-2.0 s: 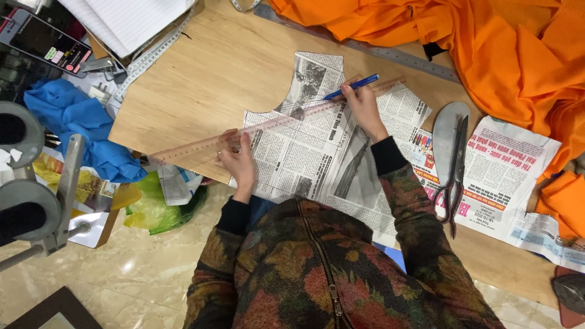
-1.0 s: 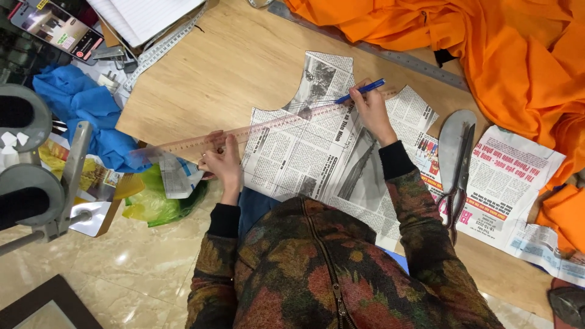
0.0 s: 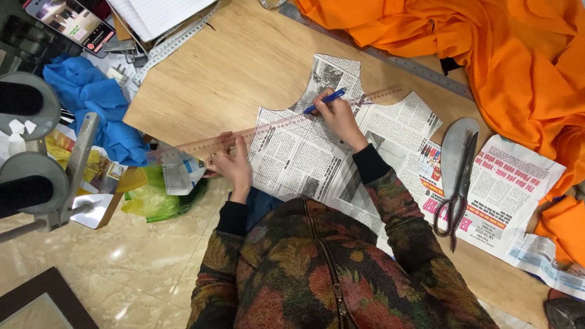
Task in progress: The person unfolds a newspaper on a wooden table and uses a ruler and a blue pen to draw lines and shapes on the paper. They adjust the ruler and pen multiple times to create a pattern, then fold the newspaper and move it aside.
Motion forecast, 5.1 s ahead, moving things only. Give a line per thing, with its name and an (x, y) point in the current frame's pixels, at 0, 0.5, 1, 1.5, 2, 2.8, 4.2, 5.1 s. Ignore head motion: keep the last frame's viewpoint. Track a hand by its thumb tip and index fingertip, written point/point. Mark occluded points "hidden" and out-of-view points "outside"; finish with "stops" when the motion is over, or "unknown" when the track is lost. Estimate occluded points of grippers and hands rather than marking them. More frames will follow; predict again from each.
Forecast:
clear plastic ruler: (273, 124) (262, 127) (262, 128) (260, 142) (364, 155) outside outside outside
blue pen: (325, 101) (324, 101) (309, 106) (279, 134) (351, 154) (564, 270) outside hidden
left hand: (240, 141)/(234, 151) (229, 143)/(225, 158) (230, 145)/(227, 150) (227, 148)/(221, 146) (305, 161)/(312, 146) (344, 158)/(341, 117) (376, 168)/(361, 148) (376, 167)/(360, 147)
right hand: (314, 101)/(315, 104) (313, 102)/(313, 105) (298, 108)/(298, 109) (269, 138)/(268, 135) (331, 158)/(340, 157) (556, 259)/(566, 266) outside outside

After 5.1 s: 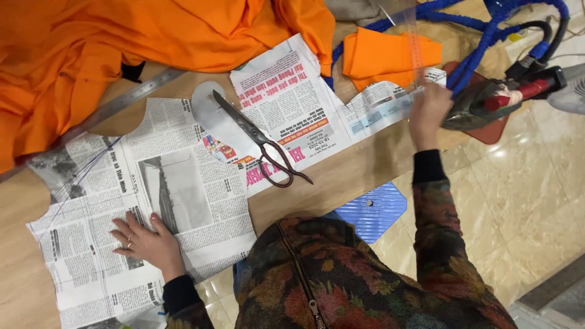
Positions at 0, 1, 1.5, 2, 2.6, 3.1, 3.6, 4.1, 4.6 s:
clear plastic ruler: (415, 50) (377, 71) stops
newspaper bodice pattern: (142, 215) (142, 215) (142, 215) (142, 215) (142, 215) (142, 215) (142, 215) (146, 218) (169, 196)
newspaper scrap with pink headlines: (292, 111) (292, 111) (292, 111) (292, 111) (292, 111) (292, 111) (308, 110) (469, 1) (417, 14)
large dark scissors: (261, 142) (261, 142) (304, 95) (363, 3) (357, 31) stops
gray French curve: (224, 123) (224, 123) (224, 123) (224, 123) (258, 114) (354, 2) (366, 11) stops
left hand: (151, 215)/(127, 213) (149, 220)/(121, 220) (148, 221)/(121, 221) (143, 223)/(119, 222) (147, 220)/(119, 220) (143, 221)/(121, 220) (142, 218)/(118, 215) (191, 210)/(164, 185) (233, 169)/(201, 132)
right hand: (425, 94)/(423, 75) (319, 121)/(323, 98) (312, 128)/(322, 108) (370, 36)/(377, 11) (286, 143)/(296, 118) (366, 20)/(374, 11) (334, 79)/(346, 79) (507, 13)/(514, 3) (437, 36)/(428, 13)

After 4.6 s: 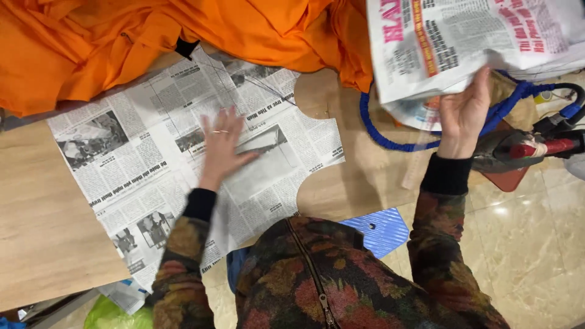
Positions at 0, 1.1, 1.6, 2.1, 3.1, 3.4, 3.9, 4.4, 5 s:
newspaper scrap with pink headlines: (471, 46) (208, 165) (193, 178) (147, 201) (93, 229) (121, 215) (127, 235) (126, 284) (122, 282)
left hand: (263, 153)/(244, 111) (181, 227)/(180, 222) (169, 245)/(168, 243) (109, 261)/(121, 252) (104, 257)/(109, 245) (119, 270)/(124, 251) (111, 254)/(110, 247) (63, 272)/(66, 248) (97, 263)/(103, 266)
right hand: (485, 70)/(478, 48) (278, 191)/(257, 174) (290, 117)/(268, 108) (263, 172)/(275, 156) (155, 226)/(155, 201) (158, 221)/(163, 212) (168, 223)/(157, 221) (186, 237)/(179, 251) (109, 321)/(85, 254)

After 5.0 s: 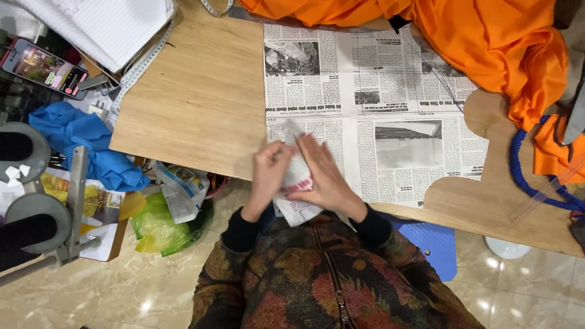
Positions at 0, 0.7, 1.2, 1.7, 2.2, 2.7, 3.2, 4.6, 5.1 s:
clear plastic ruler: (558, 183) (558, 183) (558, 183) (558, 183) (558, 183) (558, 183) (558, 183) (558, 183) outside
newspaper bodice pattern: (366, 115) (366, 115) (366, 115) (366, 115) (364, 115) (359, 126) (387, 117) (411, 107) (387, 126)
newspaper scrap with pink headlines: (297, 178) (302, 210) (217, 221) (187, 189) (191, 194) stops
left hand: (294, 152)/(297, 157) (279, 196)/(264, 198) (203, 229)/(206, 228) (214, 181)/(197, 192) (216, 167)/(211, 163) (270, 119)/(246, 105) (273, 95)/(261, 84) (371, 139)/(382, 121) (385, 164)/(393, 138)
right hand: (284, 203)/(295, 139) (308, 191)/(318, 194) (349, 148)/(340, 155) (341, 163)/(334, 159) (422, 143)/(436, 134) (452, 107)/(469, 100) (520, 118)/(524, 106) (503, 156)/(516, 159) (547, 164)/(572, 162)

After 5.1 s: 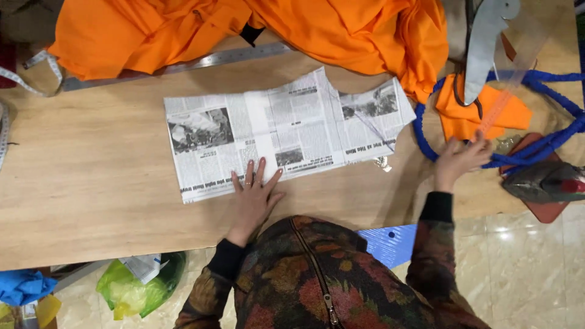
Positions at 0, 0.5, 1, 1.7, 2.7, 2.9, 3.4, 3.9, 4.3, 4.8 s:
clear plastic ruler: (507, 91) (505, 110) (295, 194) (277, 200) (269, 197) (269, 196) (302, 205) (488, 109) (482, 111) (463, 161)
newspaper bodice pattern: (288, 135) (288, 135) (288, 135) (288, 135) (288, 135) (288, 135) (288, 135) (288, 135) (288, 135) (288, 154)
left hand: (284, 197)/(282, 169) (281, 201)/(279, 190) (269, 182)/(269, 164) (279, 177)/(271, 146) (278, 172)/(267, 143) (278, 172)/(267, 143) (280, 173)/(269, 136) (280, 168)/(267, 138) stops
right hand: (456, 138)/(477, 131) (472, 164)/(490, 156) (322, 266)/(329, 251) (302, 256)/(312, 238) (300, 253)/(309, 236) (300, 252)/(309, 235) (325, 241)/(335, 228) (454, 161)/(480, 151) (446, 135)/(465, 125) (380, 154)/(387, 150)

